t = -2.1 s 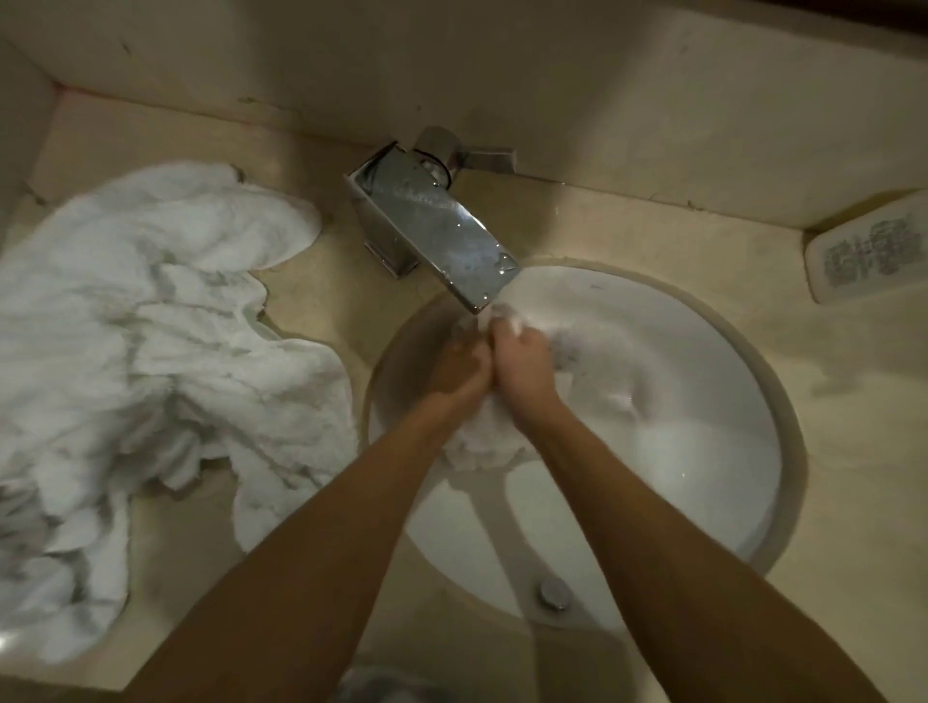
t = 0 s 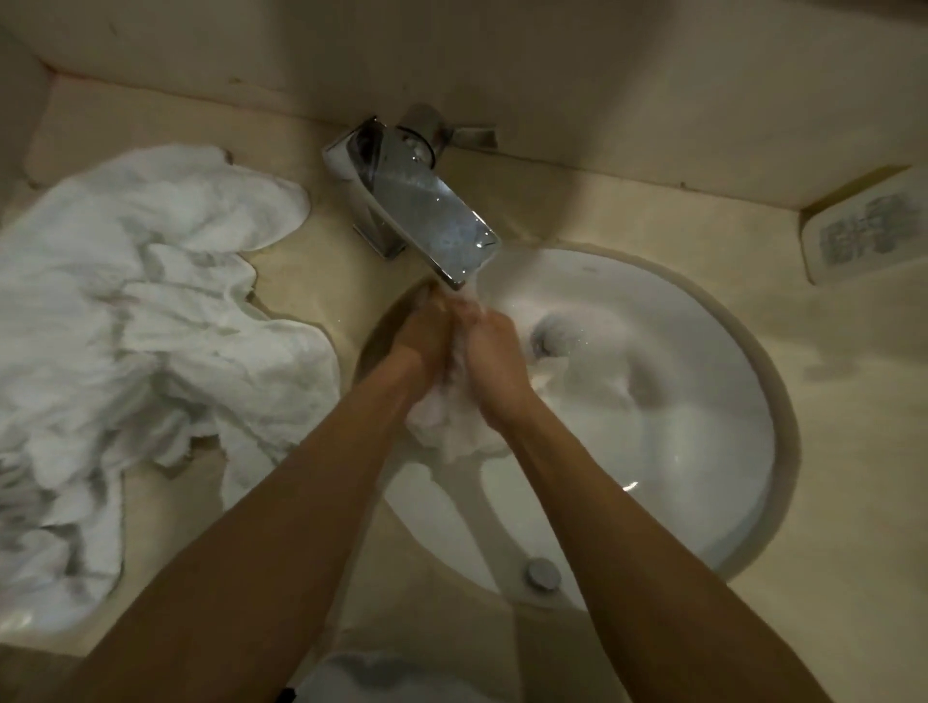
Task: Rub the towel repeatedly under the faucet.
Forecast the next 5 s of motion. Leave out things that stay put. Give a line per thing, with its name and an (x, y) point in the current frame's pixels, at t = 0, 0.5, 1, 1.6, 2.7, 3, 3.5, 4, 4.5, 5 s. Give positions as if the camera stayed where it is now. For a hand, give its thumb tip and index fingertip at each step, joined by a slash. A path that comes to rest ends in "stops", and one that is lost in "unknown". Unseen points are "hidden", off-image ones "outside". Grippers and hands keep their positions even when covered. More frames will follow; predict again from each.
small wet white towel: hidden (488, 398) (497, 416) (473, 413) (485, 403) (506, 392) (481, 409) (468, 407) (518, 422) (503, 439)

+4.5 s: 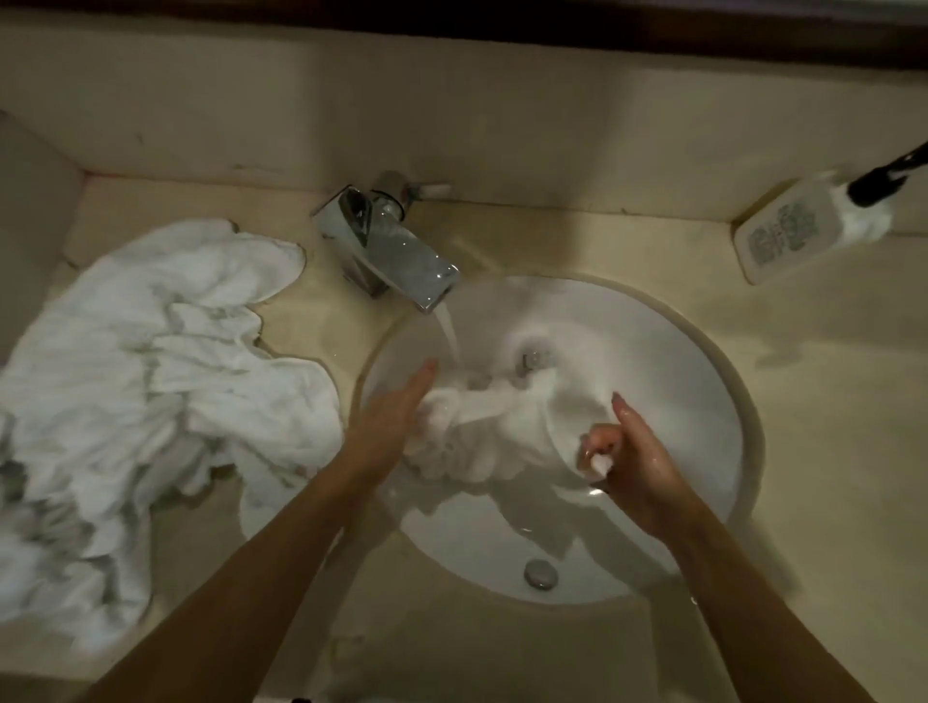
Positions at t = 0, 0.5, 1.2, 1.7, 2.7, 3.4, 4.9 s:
small wet white towel: (496, 428) (491, 451) (503, 449) (605, 455) (559, 378) (549, 378) (458, 395)
left hand: (446, 362)/(442, 391) (468, 432)/(449, 448) (481, 473)/(484, 479) (599, 487)/(610, 416) (528, 407)/(530, 373) (534, 372)/(543, 336) (442, 364)/(432, 330)
right hand: (604, 403)/(592, 461) (516, 469)/(533, 493) (499, 498)/(548, 444) (638, 486)/(672, 463) (580, 380)/(593, 368) (548, 406)/(541, 358) (427, 361)/(426, 341)

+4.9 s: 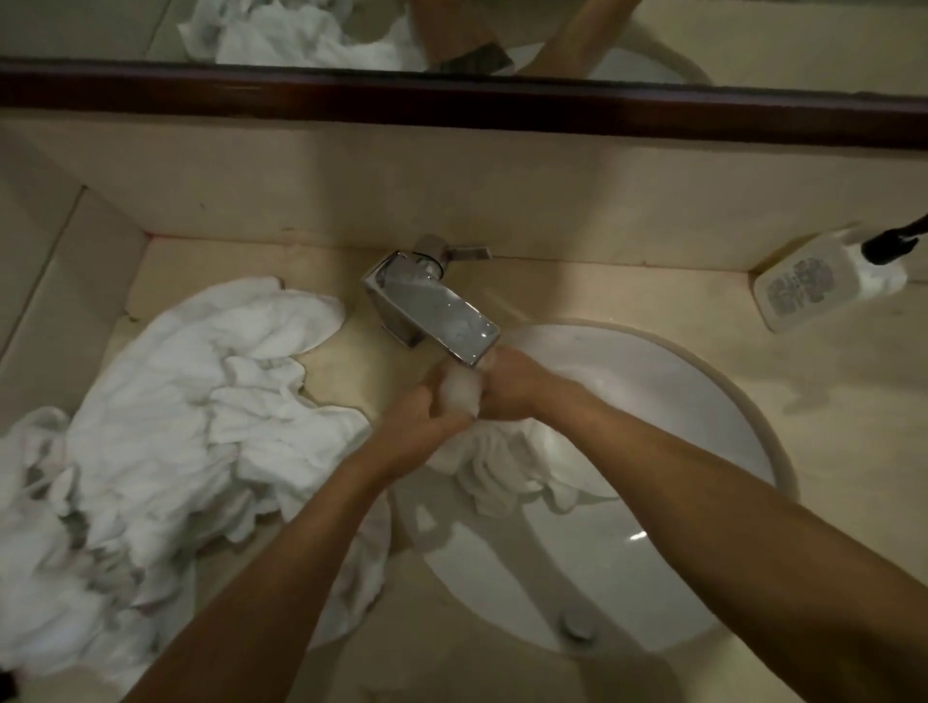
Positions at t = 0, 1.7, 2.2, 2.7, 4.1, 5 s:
small wet white towel: (493, 442) (517, 376) (565, 452) (542, 449) (509, 418) (542, 440)
left hand: (482, 414)/(466, 379) (449, 380)/(451, 383) (455, 395)/(512, 384) (478, 377)/(497, 384) (490, 399)/(469, 386) (485, 416)/(488, 413)
right hand: (461, 408)/(459, 388) (525, 344)/(501, 343) (628, 443)/(592, 404) (581, 430)/(624, 386) (528, 396)/(503, 403) (577, 416)/(575, 416)

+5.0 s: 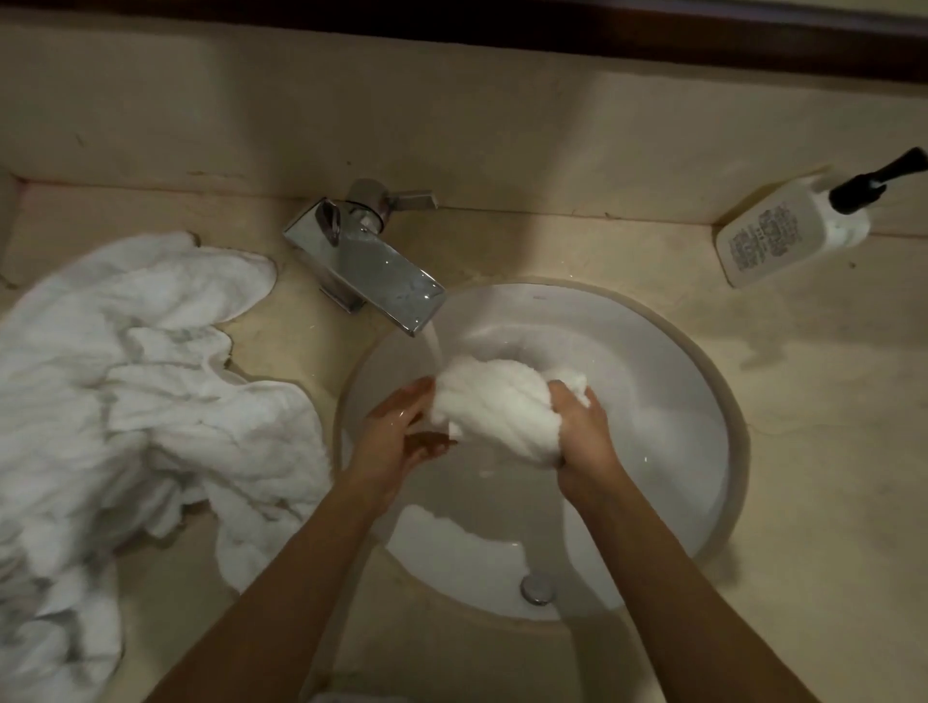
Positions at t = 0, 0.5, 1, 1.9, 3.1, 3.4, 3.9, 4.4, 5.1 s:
small wet white towel: (500, 407) (495, 460) (510, 436) (481, 440) (456, 434) (444, 423) (459, 412) (458, 404) (451, 410)
left hand: (439, 385)/(443, 380) (478, 417)/(485, 427) (485, 355)/(472, 384) (475, 414)/(497, 418) (473, 361)/(467, 383) (436, 356)/(437, 347) (471, 352)/(431, 347) (455, 343)/(428, 336) (415, 374)/(440, 393)
right hand: (536, 381)/(535, 381) (534, 428)/(529, 433) (547, 392)/(542, 397) (519, 378)/(525, 394) (480, 395)/(471, 407) (457, 376)/(459, 357) (520, 376)/(532, 361) (504, 359)/(522, 332) (432, 337)/(442, 334)

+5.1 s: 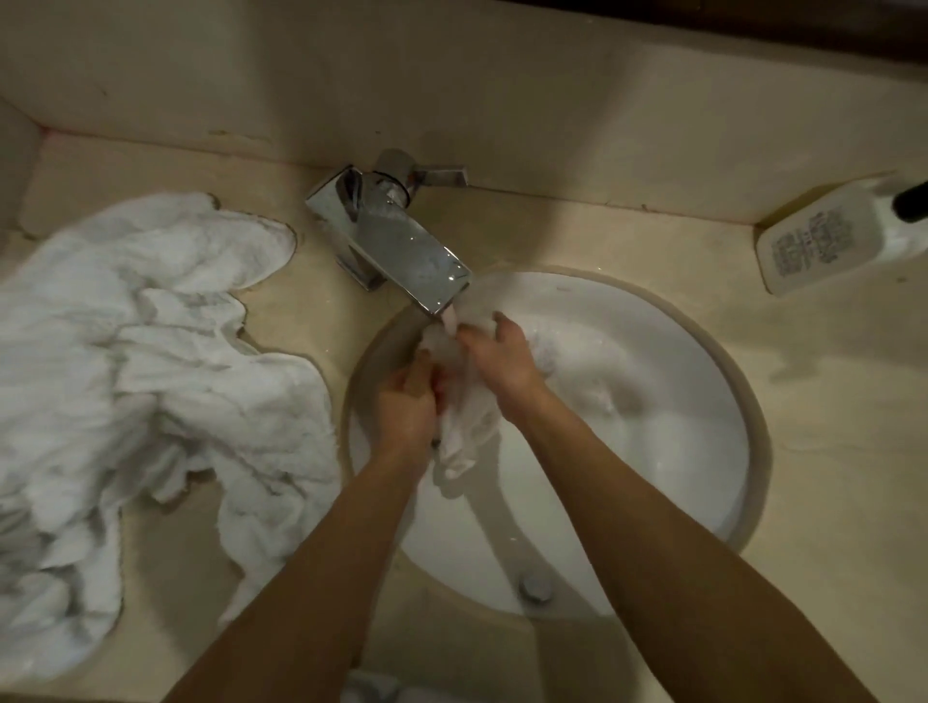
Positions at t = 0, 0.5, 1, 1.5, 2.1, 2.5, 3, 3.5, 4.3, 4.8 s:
small wet white towel: (464, 399) (453, 366) (509, 354) (529, 396) (450, 389) (445, 386) (515, 428) (493, 433) (456, 387) (433, 364)
left hand: (430, 358)/(454, 380) (451, 392)/(462, 387) (480, 359)/(489, 340) (474, 306)/(483, 322) (434, 342)/(427, 342) (432, 409)/(437, 409) (494, 336)/(476, 321) (440, 391)/(442, 394) (449, 381)/(455, 373) (436, 333)/(469, 359)
right hand: (450, 321)/(460, 320) (478, 294)/(451, 300) (579, 332)/(555, 310) (608, 411)/(582, 402) (473, 344)/(459, 339) (415, 299)/(410, 306) (574, 435)/(552, 443) (548, 438)/(532, 440) (474, 298)/(463, 317) (425, 325)/(440, 353)

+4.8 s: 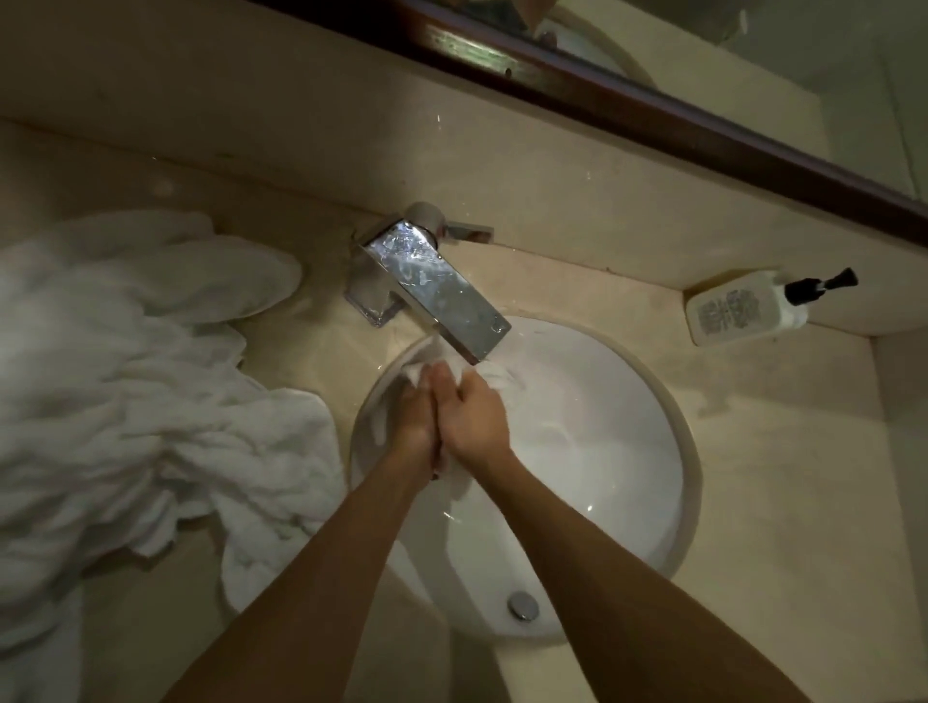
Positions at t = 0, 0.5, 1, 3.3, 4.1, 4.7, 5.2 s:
small wet white towel: (432, 399) (464, 447) (461, 438) (446, 429) (479, 427) (459, 432) (455, 431)
left hand: (436, 369)/(462, 394) (444, 356)/(468, 371) (439, 363)/(465, 390) (438, 356)/(460, 387) (418, 399)/(446, 392) (448, 391)/(458, 391) (433, 379)/(450, 403)
right hand: (433, 363)/(438, 388) (459, 352)/(455, 362) (449, 353)/(453, 359) (456, 341)/(458, 349) (549, 435)/(517, 414) (483, 445)/(475, 441) (448, 408)/(444, 422)

